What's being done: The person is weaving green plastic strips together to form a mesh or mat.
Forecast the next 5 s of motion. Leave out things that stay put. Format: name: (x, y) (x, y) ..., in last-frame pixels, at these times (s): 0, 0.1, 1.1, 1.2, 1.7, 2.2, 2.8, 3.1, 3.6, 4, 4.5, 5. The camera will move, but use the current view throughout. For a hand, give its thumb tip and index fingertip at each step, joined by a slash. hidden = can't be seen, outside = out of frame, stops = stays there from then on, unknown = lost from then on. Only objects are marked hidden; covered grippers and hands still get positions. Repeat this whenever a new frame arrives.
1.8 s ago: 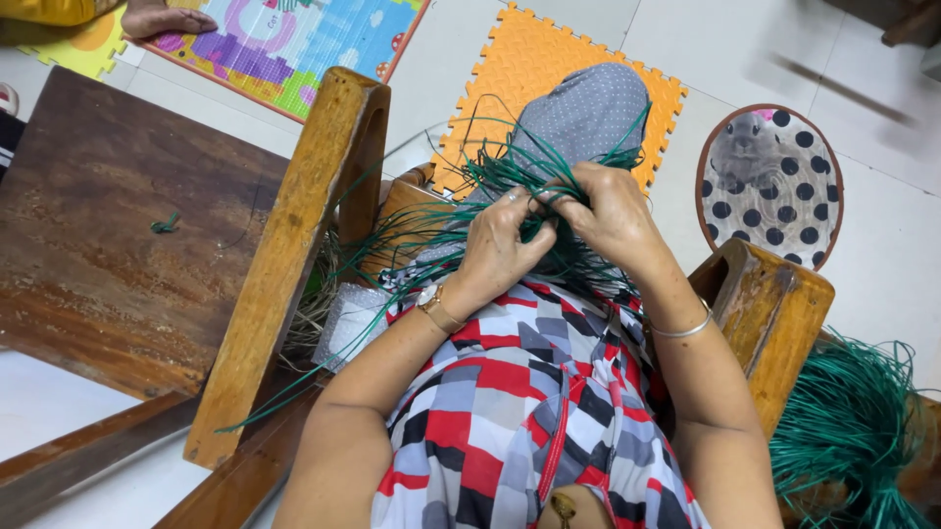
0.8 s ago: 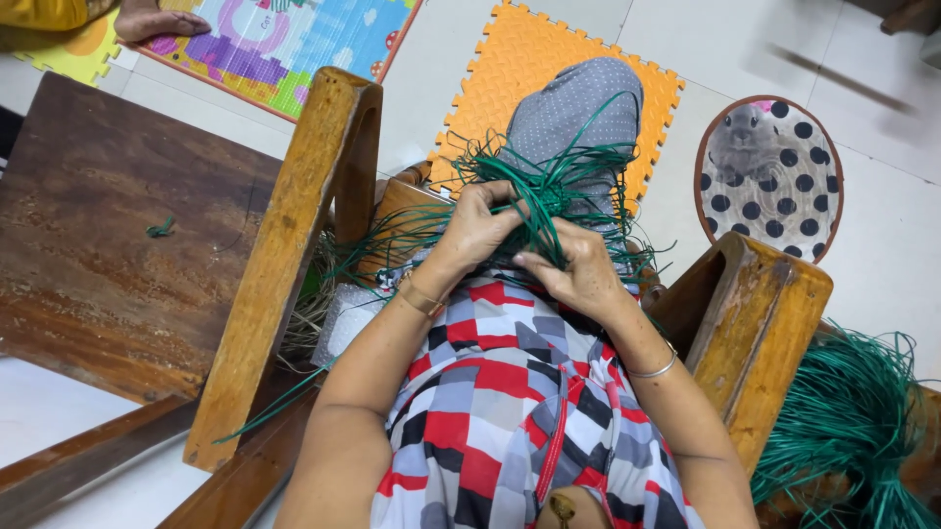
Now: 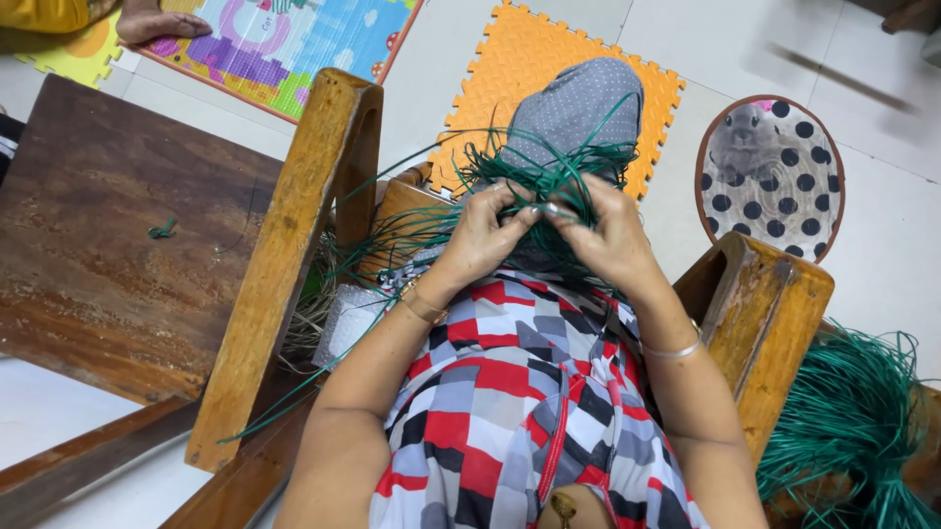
green plastic strip weaving: (544, 200) (548, 202) (550, 194) (549, 194) (554, 196) (558, 196) (547, 198) (553, 197) (555, 196) (564, 208) stops
left hand: (538, 207)/(538, 204) (539, 210)/(536, 211) (535, 200)/(534, 193) (532, 194)/(532, 191) (550, 197)/(545, 203) (551, 191)/(547, 190) (545, 208)/(534, 199) (548, 204)/(547, 190) (558, 218)/(549, 209) (564, 221)/(557, 212) (561, 206)/(555, 209) (553, 193)/(540, 189)
right hand: (547, 208)/(550, 207) (553, 197)/(555, 198) (565, 199)/(573, 194) (555, 238)/(557, 234) (822, 191)/(799, 208) (876, 230)/(871, 194) (559, 211)/(555, 197) (560, 197)/(562, 200) (535, 170)/(535, 151) (374, 282)/(372, 273) (383, 321)/(374, 317) (455, 290)/(458, 238)

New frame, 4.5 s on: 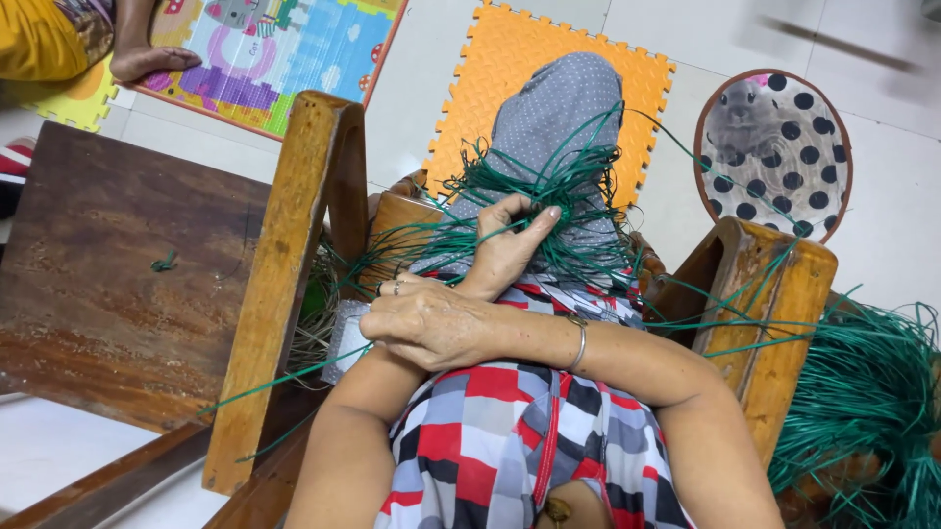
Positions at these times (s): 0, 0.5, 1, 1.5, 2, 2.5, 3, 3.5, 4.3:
green plastic strip weaving: (553, 212) (550, 208) (536, 220) (539, 215) (543, 208) (537, 212) (537, 217) (532, 220) (527, 222)
left hand: (550, 210)/(544, 214) (542, 197)/(529, 194) (510, 234)/(508, 232) (516, 212)/(512, 220) (522, 209)/(525, 221) (519, 214)/(522, 218) (528, 227)/(533, 223) (518, 221)/(514, 232) (522, 226)/(522, 225)
right hand: (377, 344)/(368, 340) (444, 308)/(442, 257) (530, 249)/(572, 211) (527, 258)/(557, 234) (548, 249)/(556, 229) (534, 249)/(548, 234) (544, 233)/(550, 230) unknown

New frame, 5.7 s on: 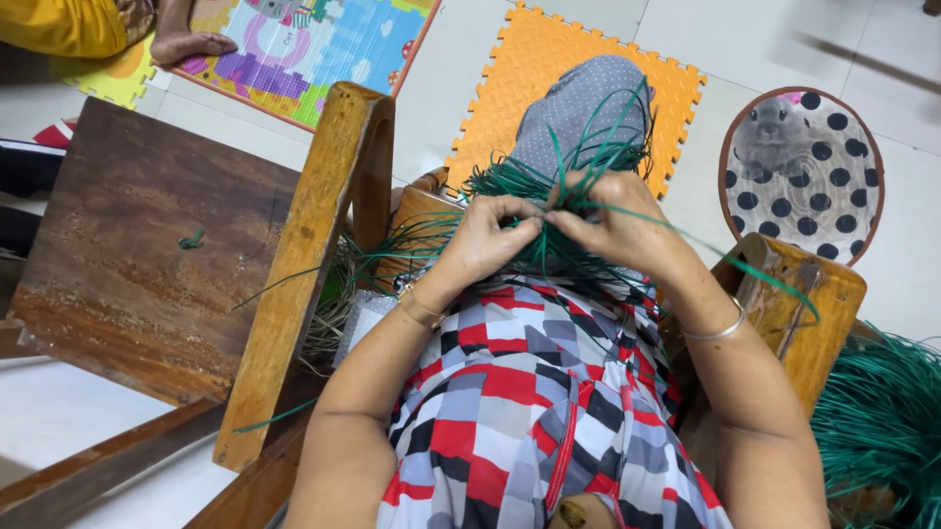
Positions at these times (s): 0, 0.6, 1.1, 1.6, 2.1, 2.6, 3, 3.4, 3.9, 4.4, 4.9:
right hand: (549, 221)/(552, 210) (553, 212)/(548, 211) (549, 221)/(547, 211) (546, 235)/(539, 228) (554, 216)/(552, 215) (558, 215)/(558, 209) (551, 221)/(545, 218) (554, 241)/(551, 239) (556, 217)/(555, 208) (554, 219)/(555, 211) (557, 218)/(550, 215)

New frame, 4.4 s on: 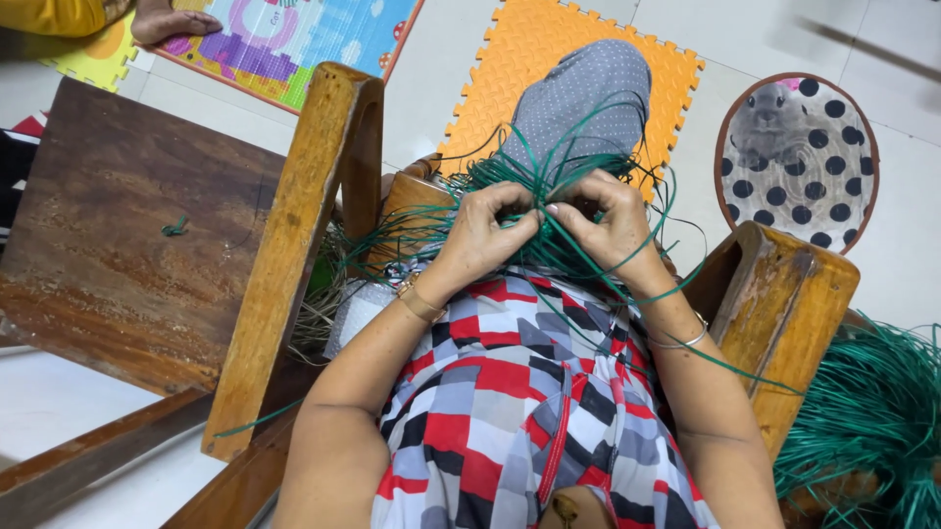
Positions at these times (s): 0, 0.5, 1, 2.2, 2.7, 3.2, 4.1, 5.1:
green plastic strip weaving: (541, 209) (542, 211) (541, 204) (554, 152) (548, 167) (560, 153) (562, 163) (540, 181)
left hand: (540, 213)/(534, 215) (545, 217)/(536, 221) (541, 215)/(533, 215) (550, 162)/(531, 182) (538, 154)/(508, 186) (552, 152)/(543, 175) (553, 164)/(541, 194) outside
right hand: (550, 209)/(551, 200) (553, 207)/(546, 204) (553, 195)/(550, 193) (515, 224)/(563, 155) (771, 175)/(764, 209) (884, 333)/(895, 312) outside (532, 242)/(568, 256)

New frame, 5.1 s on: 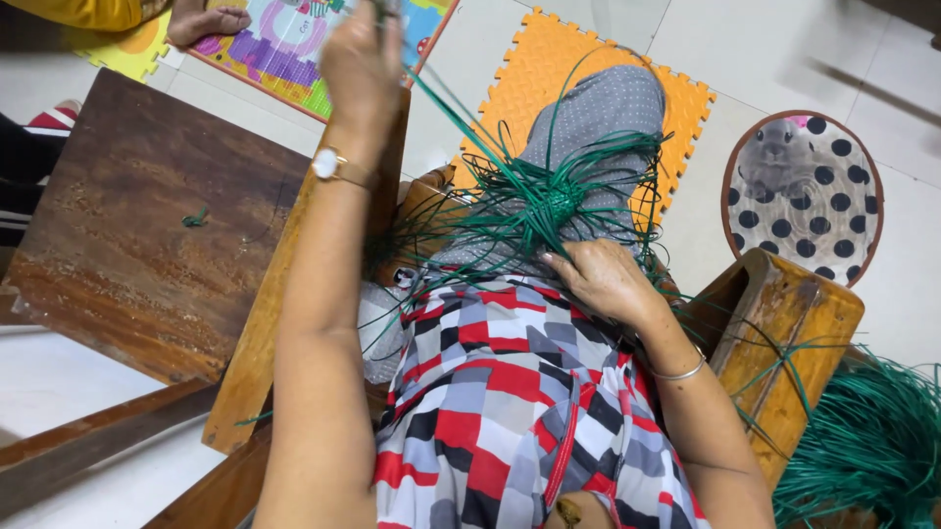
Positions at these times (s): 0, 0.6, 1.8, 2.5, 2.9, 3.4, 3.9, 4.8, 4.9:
left hand: (390, 16)/(389, 15) (535, 197)/(520, 202) (526, 194)/(527, 210) (539, 212)/(536, 203) (538, 211)/(533, 207) (548, 215)/(539, 211) (554, 222)/(541, 218) stops
right hand: (544, 258)/(578, 274) (544, 253)/(566, 276) (549, 254)/(568, 275) (544, 258)/(564, 276) (545, 261)/(563, 277) (541, 264)/(561, 279) (566, 222)/(556, 203) (566, 210)/(565, 209) (570, 198)/(571, 192)

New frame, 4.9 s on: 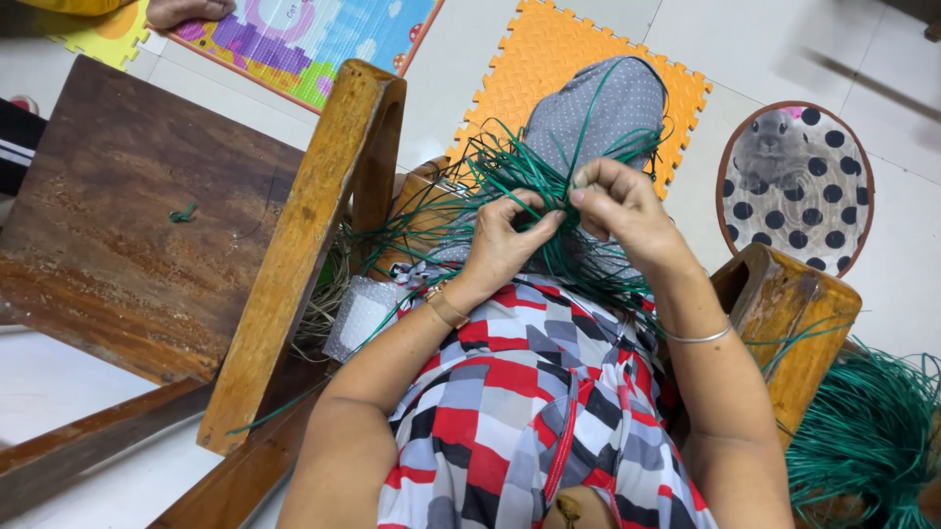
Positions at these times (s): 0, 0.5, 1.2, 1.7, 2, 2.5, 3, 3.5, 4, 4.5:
left hand: (558, 215)/(546, 214) (537, 205)/(534, 213) (533, 219)/(533, 216) (527, 212)/(528, 218) (520, 204)/(522, 217) (534, 218)/(537, 217) (537, 208)/(535, 222) (536, 218)/(541, 219) (533, 210)/(543, 205) (541, 214)/(538, 212)
right hand: (570, 193)/(571, 187) (431, 275)/(439, 267) (438, 284)/(439, 272) (559, 233)/(562, 236) (544, 238)/(555, 243) (562, 229)/(564, 234) unknown

